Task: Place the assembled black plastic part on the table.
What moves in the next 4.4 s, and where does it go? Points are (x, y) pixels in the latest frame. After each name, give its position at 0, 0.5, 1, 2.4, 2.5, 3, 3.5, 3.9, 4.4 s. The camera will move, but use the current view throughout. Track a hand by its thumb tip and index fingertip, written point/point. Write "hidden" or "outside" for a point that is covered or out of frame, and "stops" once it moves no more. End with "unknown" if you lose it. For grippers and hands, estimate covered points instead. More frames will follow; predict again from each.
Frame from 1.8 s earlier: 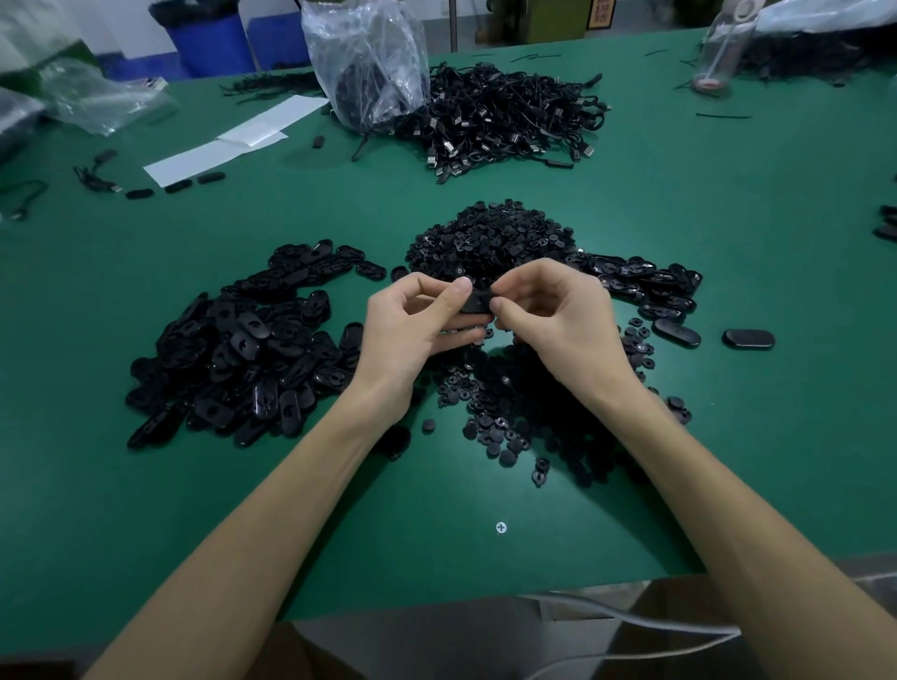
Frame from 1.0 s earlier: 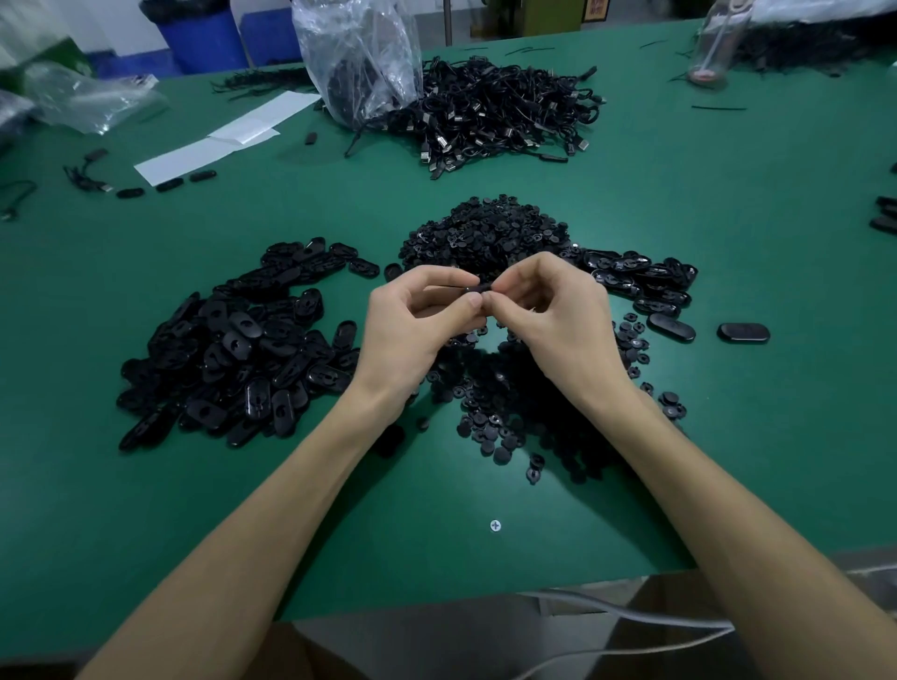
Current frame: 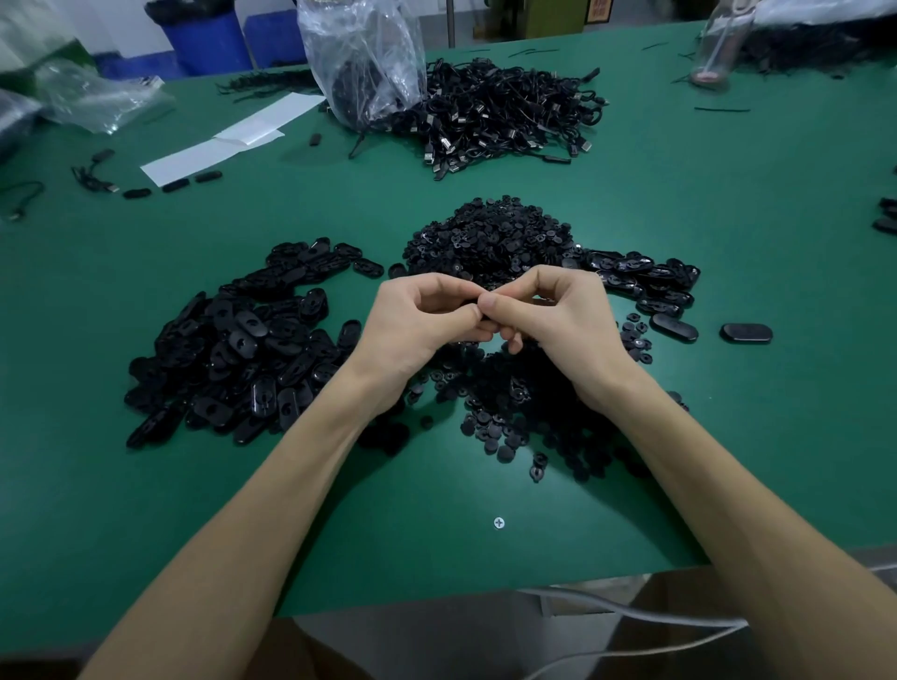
black oval plastic shell: (481, 299) (480, 299) (480, 301) hidden hidden hidden (485, 309) (543, 263) hidden
left hand: (479, 313)/(484, 303) (475, 316)/(481, 302) (477, 314)/(487, 295) (474, 312)/(484, 302) (474, 314)/(485, 305) (474, 323)/(488, 312) (482, 313)/(490, 298) (392, 269)/(396, 255) (319, 272)/(310, 273)
right hand: (483, 303)/(496, 311) (483, 304)/(491, 312) (485, 298)/(493, 309) (486, 296)/(493, 310) (484, 298)/(493, 313) (485, 308)/(494, 321) (488, 300)/(496, 316) (556, 257)/(562, 263) (594, 267)/(598, 262)

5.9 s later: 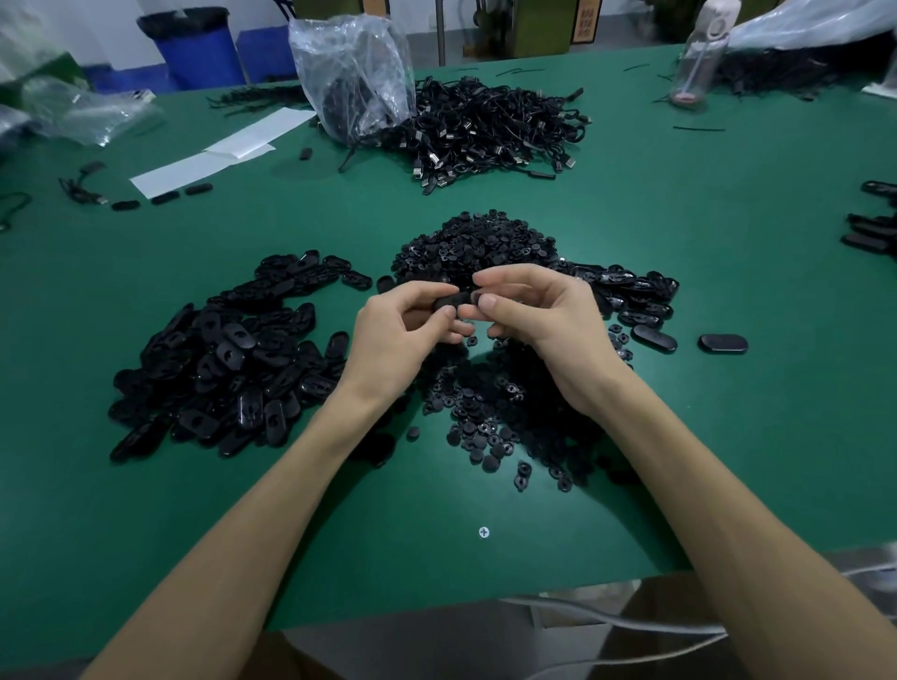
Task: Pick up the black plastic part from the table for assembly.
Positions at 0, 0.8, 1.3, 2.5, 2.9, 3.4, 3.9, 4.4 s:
black oval plastic shell: (453, 301) (452, 300) (460, 293) (466, 299) (468, 300) (475, 300) (440, 296) (463, 298)
left hand: (449, 313)/(454, 294) (448, 300)/(443, 295) (460, 305)/(449, 301) (449, 298)/(458, 287) (451, 299)/(460, 286) (467, 307)/(471, 290) (441, 308)/(434, 290) (464, 311)/(456, 294)
right hand: (485, 301)/(479, 281) (481, 299)/(479, 286) (477, 303)/(483, 293) (481, 302)/(497, 296) (479, 306)/(494, 301) (483, 305)/(495, 299) (473, 321)/(447, 286) (481, 293)/(470, 280)

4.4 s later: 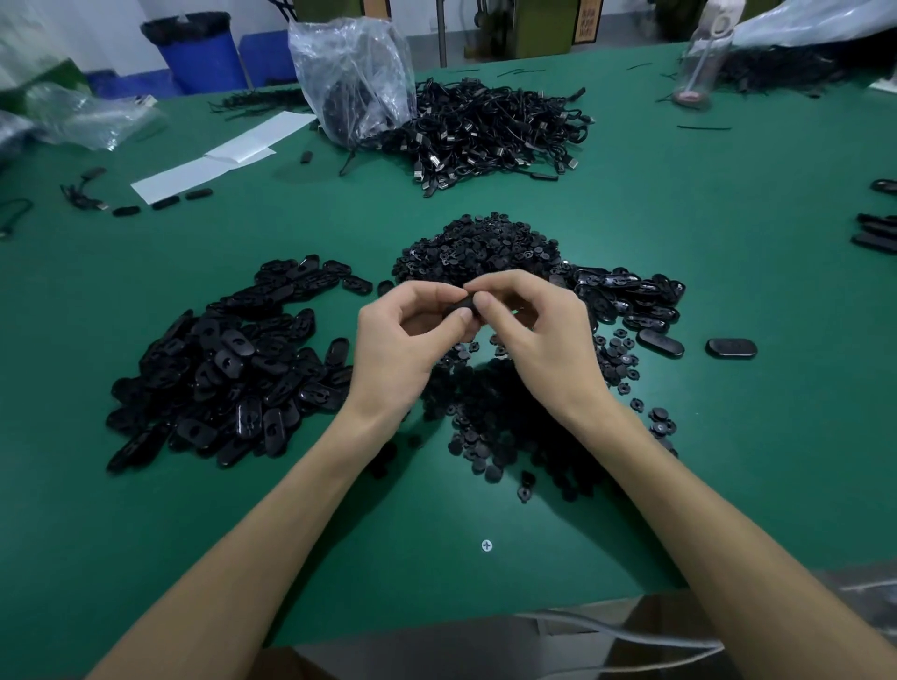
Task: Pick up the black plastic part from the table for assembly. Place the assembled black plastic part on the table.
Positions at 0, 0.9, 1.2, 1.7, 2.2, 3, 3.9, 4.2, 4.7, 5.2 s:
black oval plastic shell: (464, 304) (453, 322) (462, 316) (486, 294) hidden hidden hidden hidden hidden hidden
black oval plastic shell: hidden hidden hidden hidden hidden (433, 305) (449, 305) (453, 304) (463, 313) (451, 311)
left hand: (465, 317)/(457, 300) (457, 330)/(461, 313) (460, 326)/(461, 310) (423, 295)/(430, 284) (311, 321)/(295, 315) (440, 303)/(434, 301) (432, 295)/(440, 299) (439, 301)/(438, 302) (467, 330)/(459, 326) (453, 310)/(449, 293)
right hand: (482, 299)/(471, 286) (471, 318)/(466, 317) (476, 312)/(472, 312) (502, 294)/(503, 285) (632, 300)/(618, 290) (445, 382)/(455, 373) (482, 303)/(484, 312) (482, 309)/(486, 307) (481, 318)/(484, 300) (473, 315)/(483, 290)

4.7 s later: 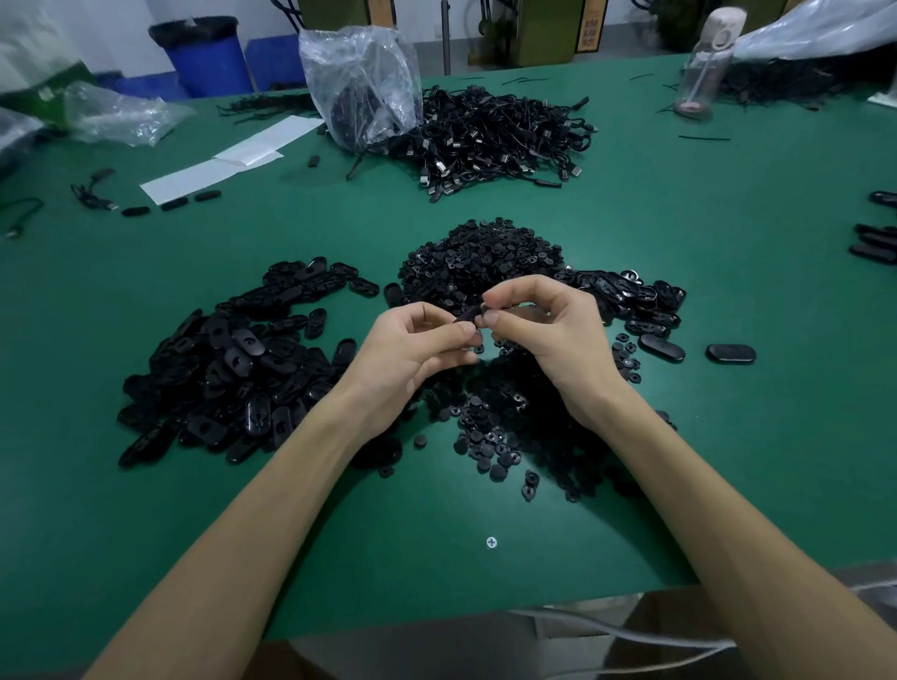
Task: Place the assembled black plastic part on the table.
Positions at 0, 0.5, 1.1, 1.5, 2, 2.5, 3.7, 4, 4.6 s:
left hand: (473, 332)/(465, 328) (460, 312)/(456, 296) (463, 308)/(459, 314) (471, 318)/(464, 321) (471, 320)/(463, 320) (470, 321)/(462, 321) (474, 317)/(467, 307) (461, 315)/(456, 304) (465, 336)/(476, 323)
right hand: (487, 320)/(490, 303) (480, 317)/(490, 293) (483, 319)/(499, 298) (487, 318)/(504, 302) (487, 318)/(507, 305) (485, 326)/(504, 304) (481, 311)/(492, 319) (480, 318)/(483, 311) (475, 336)/(481, 332)

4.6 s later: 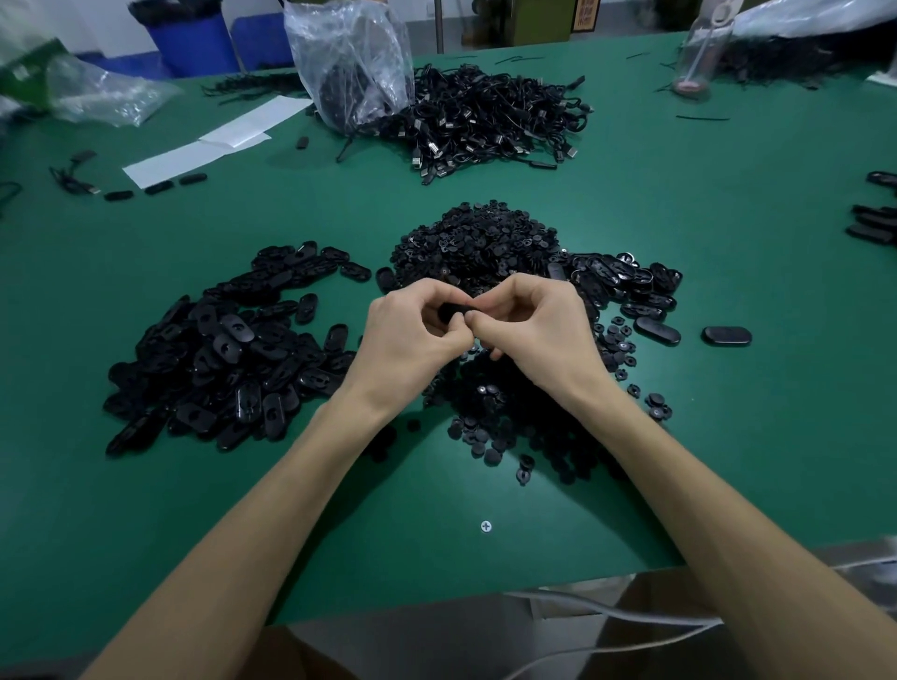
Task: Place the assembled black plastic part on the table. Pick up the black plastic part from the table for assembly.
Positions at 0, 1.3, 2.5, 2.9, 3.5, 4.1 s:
black oval plastic shell: (454, 313) (512, 274) hidden hidden hidden hidden
left hand: (459, 320)/(470, 306) (381, 278)/(386, 260) (462, 297)/(461, 274) (439, 278)/(444, 294) (450, 284)/(448, 299) (452, 288)/(455, 291)
right hand: (469, 320)/(475, 316) (530, 278)/(526, 273) (493, 318)/(499, 315) (506, 289)/(509, 287) (490, 290)/(481, 279) (486, 289)/(484, 287)

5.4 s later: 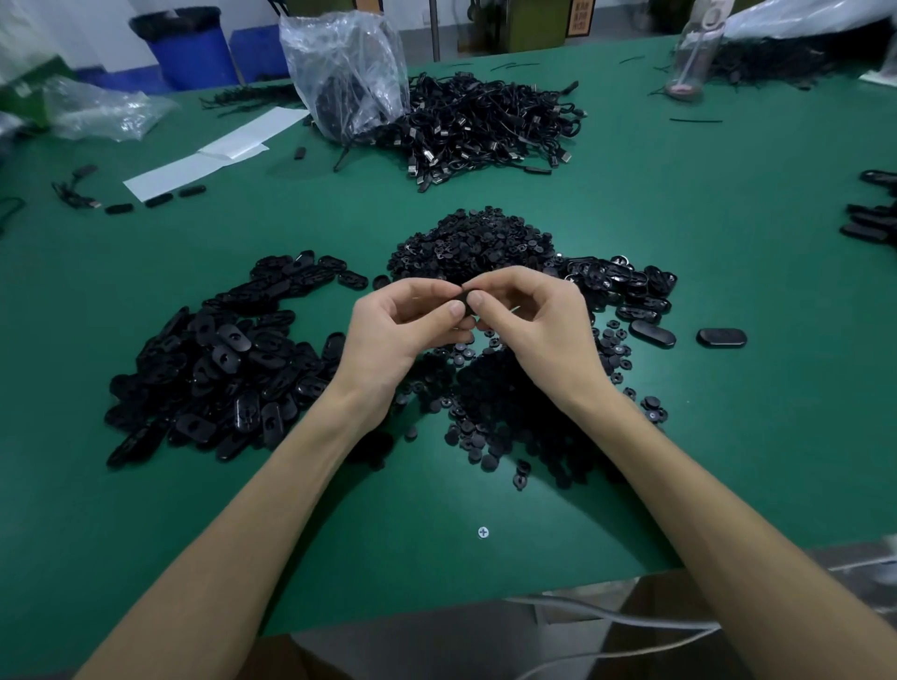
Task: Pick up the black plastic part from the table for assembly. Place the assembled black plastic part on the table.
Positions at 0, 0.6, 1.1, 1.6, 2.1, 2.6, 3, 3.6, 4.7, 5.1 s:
black oval plastic shell: hidden hidden hidden hidden (360, 283) (437, 293) (447, 302) (449, 314) (452, 308) (457, 304)
left hand: (459, 310)/(458, 297) (458, 322)/(459, 305) (459, 316)/(456, 299) (274, 335)/(275, 322) (351, 262)/(357, 276) (432, 300)/(435, 292) (441, 297)/(436, 286) (440, 297)/(439, 301) (447, 316)/(454, 295) (452, 318)/(460, 295)
right hand: (476, 295)/(469, 287) (467, 312)/(467, 311) (474, 302)/(473, 300) (622, 272)/(615, 268) (465, 326)/(470, 304) (478, 327)/(470, 320) (485, 299)/(476, 286) (481, 294)/(473, 289) (472, 308)/(471, 304) (477, 311)/(471, 308)

